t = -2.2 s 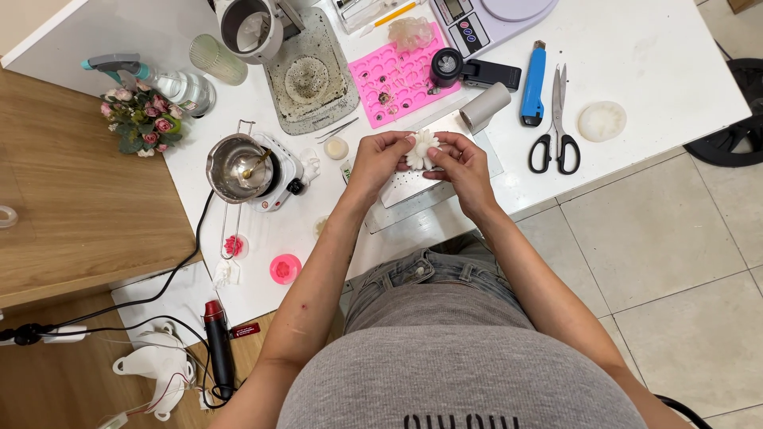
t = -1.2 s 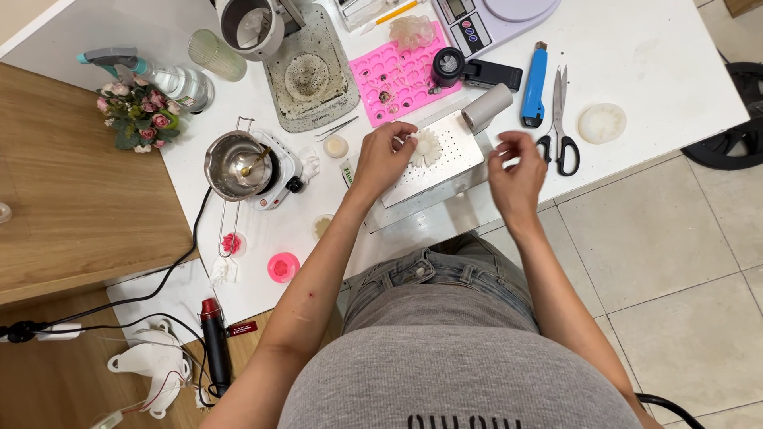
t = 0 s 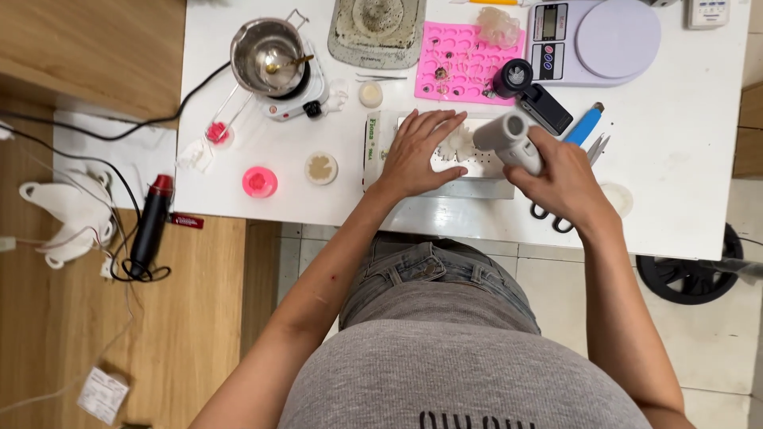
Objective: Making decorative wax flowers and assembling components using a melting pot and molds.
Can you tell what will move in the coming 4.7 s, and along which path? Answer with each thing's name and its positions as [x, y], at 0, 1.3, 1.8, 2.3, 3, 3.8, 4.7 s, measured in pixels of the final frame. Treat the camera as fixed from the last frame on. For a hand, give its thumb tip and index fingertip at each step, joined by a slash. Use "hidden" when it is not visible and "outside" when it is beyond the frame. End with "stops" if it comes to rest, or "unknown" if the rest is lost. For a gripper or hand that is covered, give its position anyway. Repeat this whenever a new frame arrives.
grey handheld mini blower: [507, 137] [514, 128] [498, 131] [520, 136] [511, 144] [519, 156] [504, 107]
left hand: [463, 176]/[462, 113] [458, 138]/[455, 126] [450, 155]/[458, 115] [460, 167]/[456, 125] [456, 162]/[464, 116] [344, 330]/[338, 329] [334, 315]/[334, 313]
right hand: [510, 173]/[518, 148] [519, 168]/[516, 140] [511, 169]/[510, 144] [525, 174]/[525, 150] [515, 180]/[516, 159] [522, 189]/[525, 166] [513, 147]/[520, 124]

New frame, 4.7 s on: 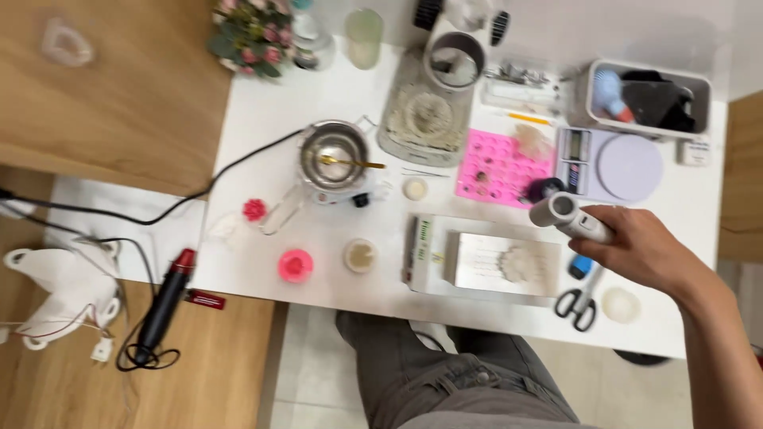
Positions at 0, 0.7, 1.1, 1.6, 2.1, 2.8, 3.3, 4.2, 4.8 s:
white wax flower: [517, 263] [517, 263] [517, 263] [517, 263] [517, 263] [517, 263] [517, 263] [517, 263] [542, 263]
grey handheld mini blower: [564, 216] [599, 275] [632, 294] [616, 286] [599, 282] [596, 277] [595, 275] stops
left hand: [347, 396]/[346, 393] [379, 411]/[381, 409] [355, 351]/[357, 346] [542, 279]/[537, 253] [540, 291]/[533, 229] [532, 281]/[543, 243] [533, 282]/[536, 229] [520, 276]/[536, 237] [529, 280]/[532, 233]
right hand: [571, 250]/[571, 228] [600, 306]/[596, 286] [623, 326]/[627, 304] [612, 317]/[600, 299] [596, 317]/[586, 296] [594, 311]/[588, 291] [590, 310]/[583, 290] stops

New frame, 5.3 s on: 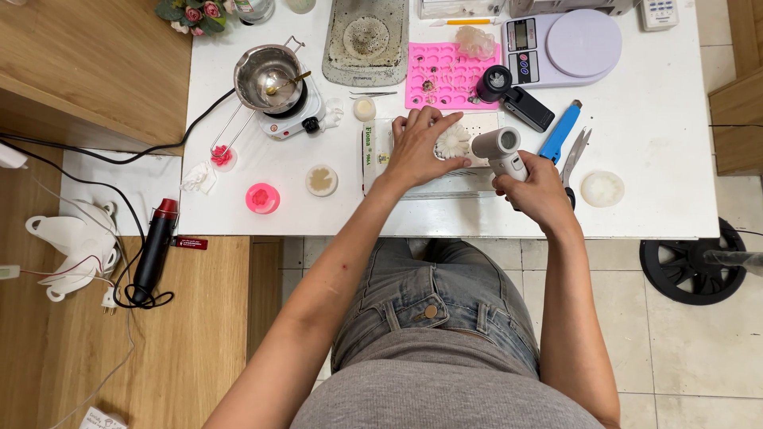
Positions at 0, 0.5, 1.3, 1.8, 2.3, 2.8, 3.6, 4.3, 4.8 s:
left hand: [462, 172]/[460, 116] [452, 172]/[455, 113] [457, 170]/[452, 118] [457, 162]/[450, 134] [456, 162]/[450, 124] [461, 167]/[450, 112] [434, 140]/[447, 118] [430, 137]/[440, 115] [440, 143]/[441, 119]

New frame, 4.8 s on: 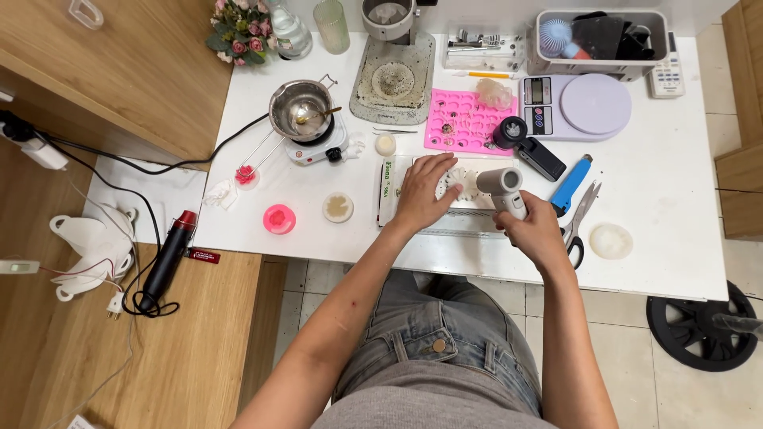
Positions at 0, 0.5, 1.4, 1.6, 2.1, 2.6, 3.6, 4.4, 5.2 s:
grey handheld mini blower: [502, 187] [504, 191] [504, 193] [507, 192] [506, 190] [504, 192] [512, 190] [559, 191] [537, 188]
left hand: [452, 184]/[454, 163] [468, 208]/[456, 170] [468, 207]/[459, 167] [467, 208]/[461, 160] [470, 209]/[473, 174] [475, 211]/[459, 160] [475, 210]/[456, 164] stops
right hand: [498, 217]/[497, 206] [500, 218]/[500, 206] [500, 219]/[500, 210] [503, 218]/[502, 209] [503, 218]/[502, 209] [503, 219]/[502, 209] [506, 217]/[507, 204] [547, 201]/[549, 183] [515, 211]/[521, 182]

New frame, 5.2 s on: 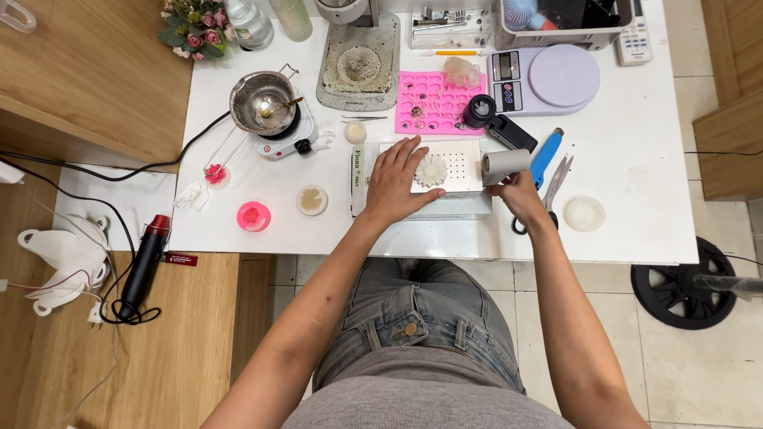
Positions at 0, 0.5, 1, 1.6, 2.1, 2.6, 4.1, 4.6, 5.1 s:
grey handheld mini blower: [505, 166] [504, 165] [521, 153] stops
left hand: [443, 194]/[425, 148] [442, 194]/[423, 149] [439, 192]/[428, 149] [322, 243]/[318, 252] [316, 245]/[310, 246] [286, 247]/[260, 240] [323, 319]/[322, 322] [365, 293]/[360, 306] [362, 264]/[355, 277]
right hand: [490, 190]/[495, 160] [491, 192]/[499, 158] [497, 206]/[505, 192] [441, 251]/[441, 251] [435, 264]/[438, 254] [442, 268]/[444, 256] unknown

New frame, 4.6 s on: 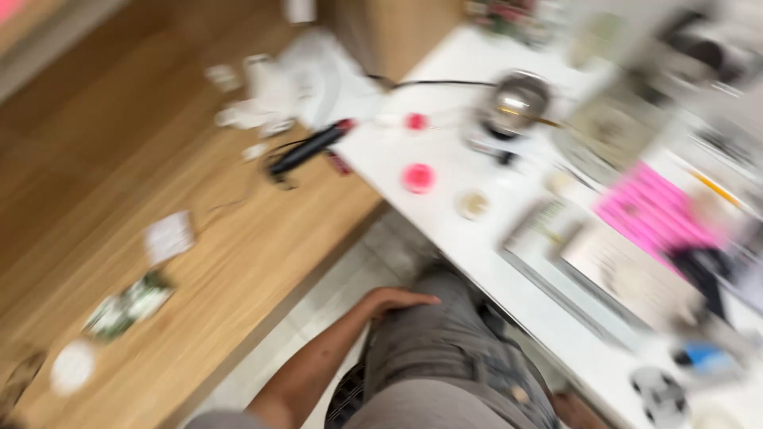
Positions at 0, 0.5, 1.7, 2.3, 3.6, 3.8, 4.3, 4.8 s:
wooden-handled needle tool: hidden hidden hidden [598, 418] [484, 191] [485, 187] [485, 187] [475, 187]
left hand: [440, 306]/[414, 305] [457, 283]/[431, 280] [439, 277]/[417, 284] [445, 206]/[421, 170] [438, 197]/[423, 183] stops
right hand: [536, 395]/[538, 404] [577, 390]/[572, 398] [632, 346]/[635, 338] [610, 428]/outside [499, 187]/[499, 186] [501, 184]/[499, 183] [501, 182]/[498, 183] [491, 182]/[489, 183]

